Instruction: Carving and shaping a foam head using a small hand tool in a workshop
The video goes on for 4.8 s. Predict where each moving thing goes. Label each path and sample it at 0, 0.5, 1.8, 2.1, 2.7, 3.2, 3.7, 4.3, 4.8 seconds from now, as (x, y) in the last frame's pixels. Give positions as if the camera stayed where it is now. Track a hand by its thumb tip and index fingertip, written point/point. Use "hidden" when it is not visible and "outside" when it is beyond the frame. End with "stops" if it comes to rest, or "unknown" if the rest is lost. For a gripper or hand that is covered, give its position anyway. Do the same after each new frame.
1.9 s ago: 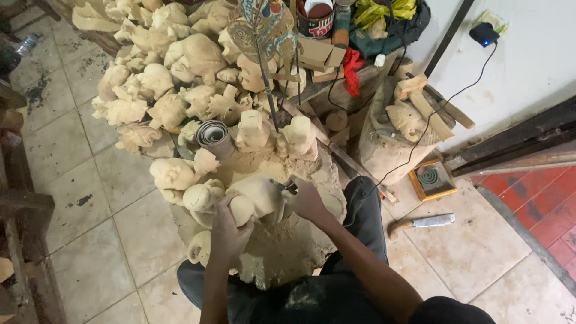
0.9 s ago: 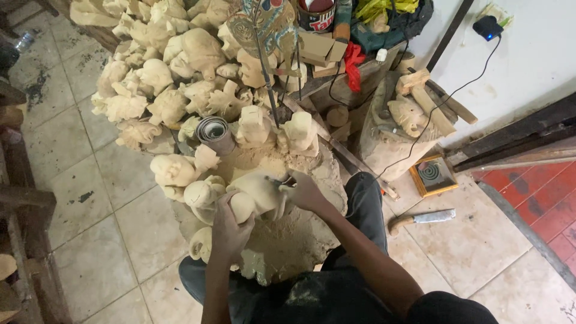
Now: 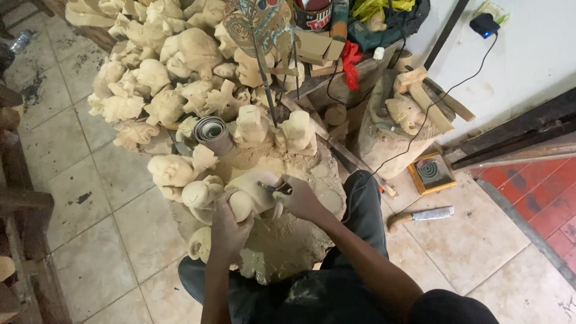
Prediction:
small black rotary carving tool: (283, 189) (290, 180) (292, 180) (292, 180) (291, 180) (290, 179) (292, 179) (296, 181) (309, 183)
left hand: (252, 213)/(233, 189) (252, 213)/(232, 190) (251, 213)/(231, 190) (251, 211)/(232, 189) (251, 212)/(233, 190) (251, 212)/(233, 190) (253, 211)/(233, 190) (253, 213)/(232, 191) (259, 219)/(236, 202)
right hand: (276, 196)/(276, 188) (285, 189)/(286, 182) (284, 189)/(287, 182) (284, 189)/(286, 181) (285, 186)/(286, 179) (284, 187)/(284, 180) (284, 187)/(286, 180) (290, 187)/(292, 182) (304, 184)/(305, 183)

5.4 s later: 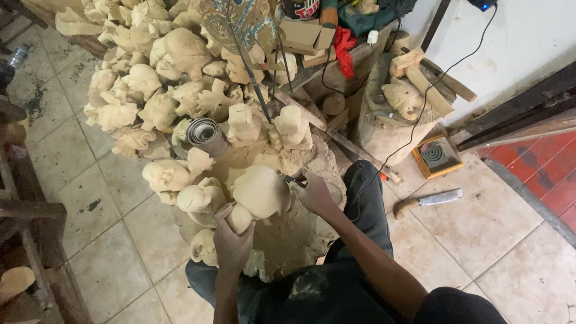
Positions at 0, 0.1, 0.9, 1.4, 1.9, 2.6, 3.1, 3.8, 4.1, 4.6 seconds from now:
small black rotary carving tool: (298, 181) (297, 182) (295, 180) (295, 180) (295, 182) (297, 180) (296, 182) (296, 183) (305, 176) (310, 190)
left hand: (254, 223)/(231, 208) (253, 223)/(231, 209) (255, 225)/(234, 211) (256, 225)/(235, 212) (255, 225)/(236, 212) (255, 225)/(234, 212) (255, 225)/(233, 212) (255, 225)/(235, 213) (253, 227)/(235, 214) (244, 211)/(242, 193)
right hand: (294, 188)/(297, 187) (294, 188)/(296, 186) (293, 185)/(298, 186) (292, 185)/(298, 187) (292, 186)/(295, 189) (293, 186)/(294, 185) (291, 187)/(296, 190) (290, 187)/(295, 189) (300, 176)/(304, 176) (302, 182)/(300, 184)

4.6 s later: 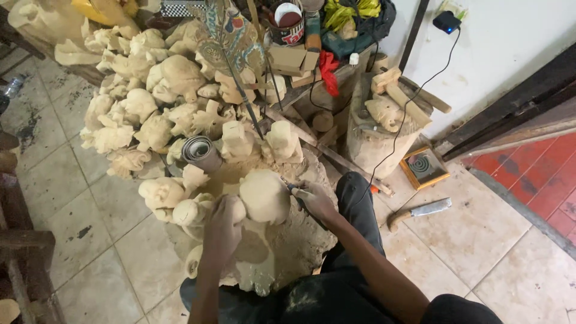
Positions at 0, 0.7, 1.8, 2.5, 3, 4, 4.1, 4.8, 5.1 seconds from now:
small black rotary carving tool: (301, 198) (291, 204) (291, 194) (292, 195) (293, 196) (294, 193) stops
left hand: (239, 221)/(237, 203) (228, 192)/(242, 169) (230, 201)/(248, 165) stops
right hand: (294, 190)/(292, 193) (286, 202)/(284, 198) (287, 197)/(283, 192) (283, 198)/(283, 192) (283, 197)/(284, 193) (283, 198)/(286, 192) (282, 199)/(283, 193) (288, 193)/(288, 189) (288, 194)/(286, 190)

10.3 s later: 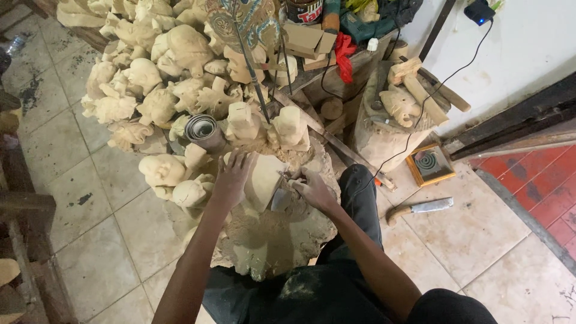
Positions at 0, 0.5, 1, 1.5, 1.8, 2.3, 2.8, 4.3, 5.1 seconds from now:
small black rotary carving tool: (298, 181) (297, 181) (296, 182) (296, 184) (299, 185) (305, 186) (306, 195) (303, 209) (303, 208)
left hand: (238, 190)/(252, 153) (237, 190)/(253, 153) (237, 186)/(253, 153) (235, 186)/(253, 153) (232, 180)/(250, 155) (235, 182)/(246, 167) (241, 208)/(247, 182) (242, 219)/(242, 195) (244, 216)/(243, 195)

